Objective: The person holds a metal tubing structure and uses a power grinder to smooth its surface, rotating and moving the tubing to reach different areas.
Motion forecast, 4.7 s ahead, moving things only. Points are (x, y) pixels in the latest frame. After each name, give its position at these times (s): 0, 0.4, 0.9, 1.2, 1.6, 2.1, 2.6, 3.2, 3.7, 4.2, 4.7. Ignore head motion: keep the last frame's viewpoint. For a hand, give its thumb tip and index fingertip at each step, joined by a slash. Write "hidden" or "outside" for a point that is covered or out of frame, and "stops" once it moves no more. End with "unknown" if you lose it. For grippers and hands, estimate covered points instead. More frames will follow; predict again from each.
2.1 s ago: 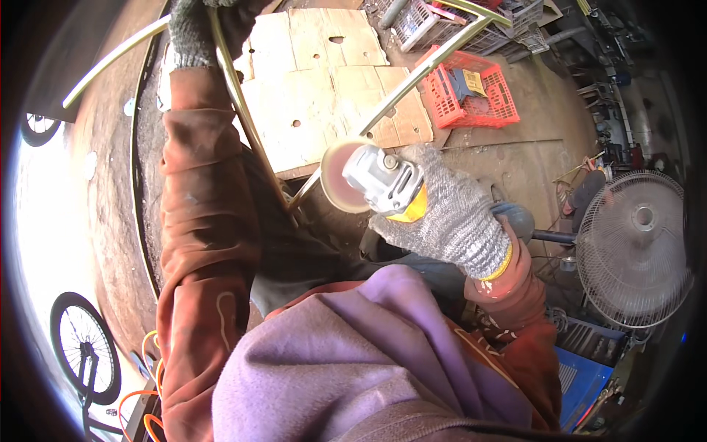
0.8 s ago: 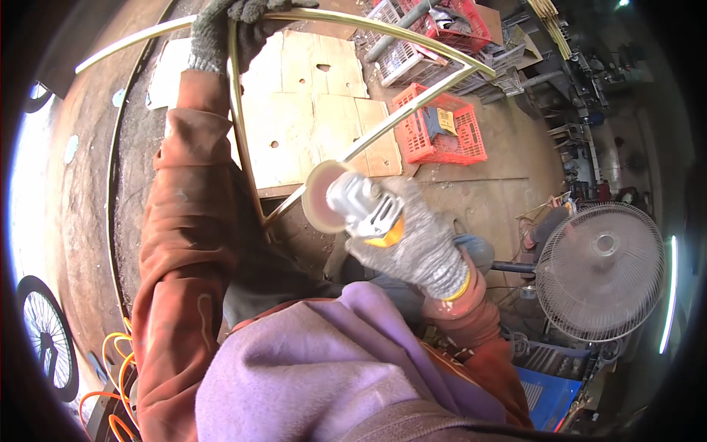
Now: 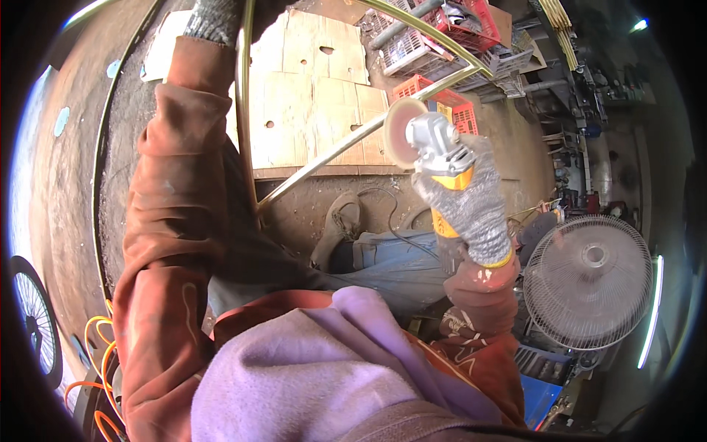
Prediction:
yellow and silver angle grinder: (445, 164) (386, 200) (392, 195) (473, 145) (434, 171) (457, 154) (355, 214) (339, 222) (343, 215) (362, 200) (398, 173)
brass-colored metal tubing frame: (362, 133) (362, 133) (382, 122) (390, 119) (389, 122) (363, 133) (345, 135) (338, 137) (336, 135) (332, 126) (359, 116)
right hand: (413, 184)/(440, 147) (369, 224)/(393, 172) (384, 214)/(408, 166) (445, 162)/(474, 128) (413, 193)/(442, 146) (429, 168)/(452, 139) (336, 237)/(359, 184) (335, 240)/(347, 191) (334, 235)/(351, 184) (353, 221)/(369, 170) (382, 191)/(400, 154)

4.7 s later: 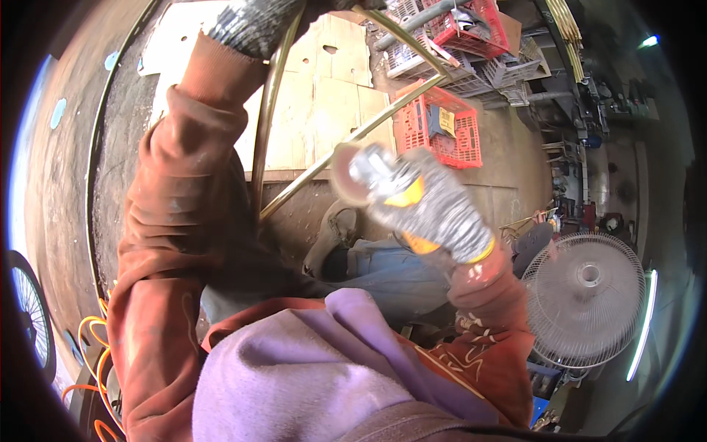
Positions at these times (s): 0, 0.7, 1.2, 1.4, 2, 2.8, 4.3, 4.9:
yellow and silver angle grinder: (395, 186) (534, 175) (541, 187) (511, 194) (484, 197) (480, 189) (490, 193) (490, 197)
brass-colored metal tubing frame: (356, 137) (378, 140) (391, 151) (386, 153) (405, 151) (389, 138) (355, 168) (347, 164)
right hand: (379, 205)/(398, 165) (528, 161)/(542, 154) (535, 176)/(561, 181) (497, 187)/(525, 182) (465, 199)/(491, 187) (463, 197)/(489, 183) (474, 200)/(493, 186) (464, 202)/(498, 158)

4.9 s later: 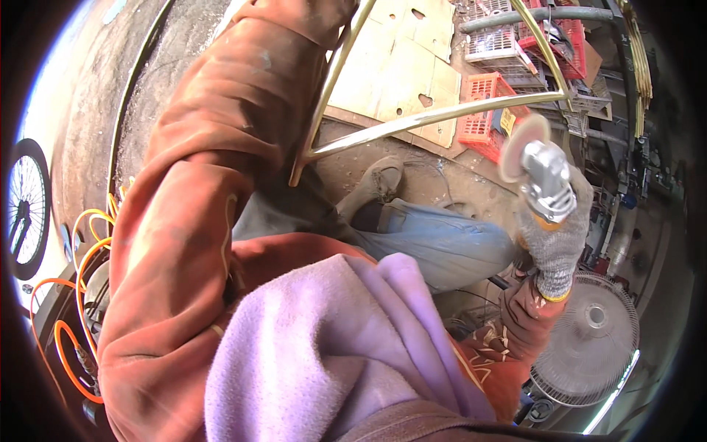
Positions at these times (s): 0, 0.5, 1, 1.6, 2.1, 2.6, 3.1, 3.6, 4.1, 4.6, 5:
yellow and silver angle grinder: (549, 199) (452, 161) (400, 185) (396, 182) (402, 177) (394, 181) (361, 205) (370, 202) (377, 212) (403, 189) (389, 181)
brass-colored metal tubing frame: (433, 116) (418, 102) (411, 101) (407, 97) (406, 96) (405, 94) (394, 97) (404, 89) (419, 83) (416, 87) (402, 86)
right hand: (524, 195)/(567, 167) (422, 187)/(457, 128) (374, 214)/(412, 145) (375, 207)/(406, 147) (371, 203)/(410, 142) (378, 202)/(404, 151) (344, 220)/(379, 159) (362, 209)/(390, 159) (359, 227)/(399, 165) (375, 212)/(417, 148) (363, 207)/(403, 145)

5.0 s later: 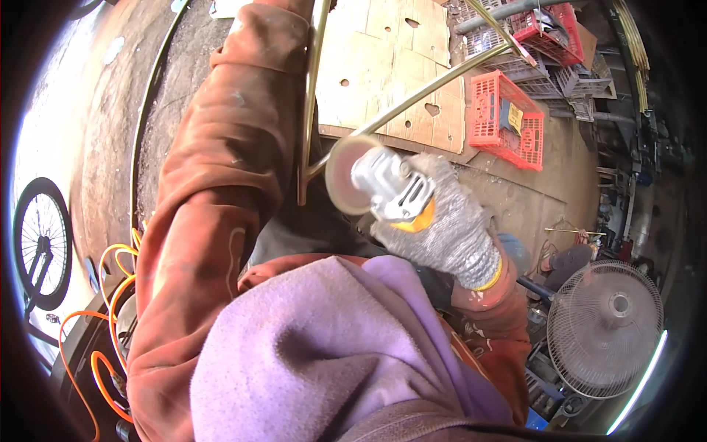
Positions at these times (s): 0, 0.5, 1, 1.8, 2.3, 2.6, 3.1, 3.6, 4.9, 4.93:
yellow and silver angle grinder: (403, 199) (411, 181) (404, 185) (387, 202) (425, 214) (507, 226) (495, 226) (515, 160) (576, 120) (573, 119)
brass-colored metal tubing frame: (405, 104) (402, 103) (400, 100) (397, 104) (406, 100) (438, 106) (450, 89) (441, 89) (462, 81) (462, 81)
right hand: (381, 226)/(413, 163) (378, 215)/(409, 157) (384, 211)/(408, 157) (368, 227)/(391, 172) (403, 235)/(425, 184) (486, 242)/(517, 197) (461, 241)/(512, 181) (480, 183)/(528, 130) (553, 133)/(585, 99) (551, 136)/(582, 99)

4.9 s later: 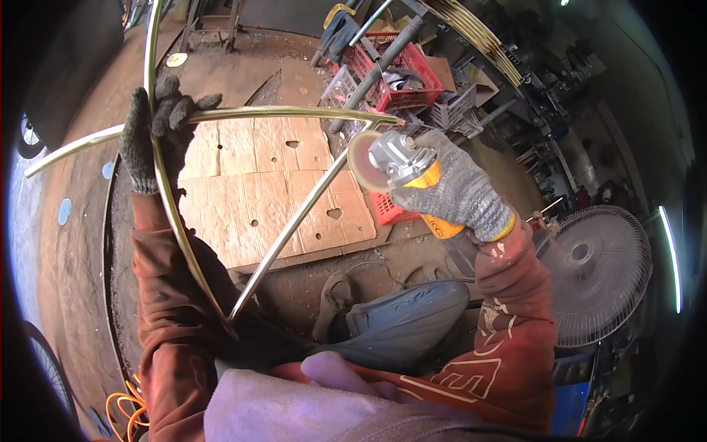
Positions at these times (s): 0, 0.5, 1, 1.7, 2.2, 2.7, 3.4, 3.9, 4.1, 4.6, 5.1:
yellow and silver angle grinder: (413, 169) (412, 160) (401, 159) (360, 240) (500, 192) (531, 192) (465, 228) (465, 228) (466, 232) stops
brass-colored metal tubing frame: (309, 202) (305, 206) (296, 209) (286, 225) (318, 179) (332, 218) (266, 156) (274, 243) (274, 220) (259, 153) (266, 175)
left hand: (136, 92)/(173, 83) (138, 89)/(180, 72) (138, 93)/(183, 72) (148, 84)/(190, 75) (188, 101)/(213, 85) (223, 135)/(245, 127) (260, 149)/(267, 139) (249, 135)/(261, 136) (252, 136)/(261, 129) (284, 160)/(280, 152) (283, 178)/(285, 163)
right hand: (399, 197)/(416, 145) (397, 190)/(410, 146) (383, 195)/(398, 147) (350, 272)/(358, 215) (488, 188)/(507, 175) (518, 181)/(540, 180) (454, 238)/(473, 229) (453, 236)/(465, 226) stops

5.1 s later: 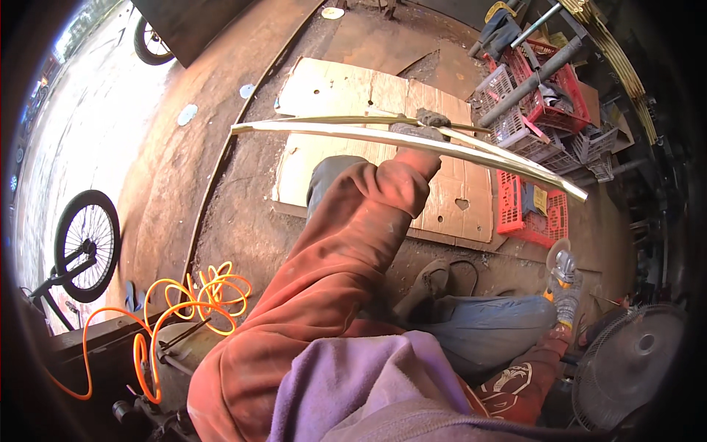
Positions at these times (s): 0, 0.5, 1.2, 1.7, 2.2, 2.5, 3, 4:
yellow and silver angle grinder: (562, 273) (562, 277) (559, 278) (569, 273) (585, 265) (506, 295) (492, 278) (499, 171)
brass-colored metal tubing frame: (414, 141) (425, 151) (430, 147) (432, 142) (444, 168) (428, 168) (447, 166) (442, 155)
left hand: (430, 150)/(436, 137) (445, 134)/(432, 136) (436, 138)/(427, 137) (423, 116)/(423, 132) (437, 137)/(432, 149) (430, 144)/(431, 151) (431, 141)/(436, 147) (435, 143)/(439, 149)
right hand: (553, 275)/(569, 268) (550, 283)/(568, 274) (546, 281)/(565, 272) (554, 276)/(574, 265) (570, 270)/(598, 225) (505, 313)/(511, 254) (491, 303)/(488, 249) (500, 213)/(487, 146)

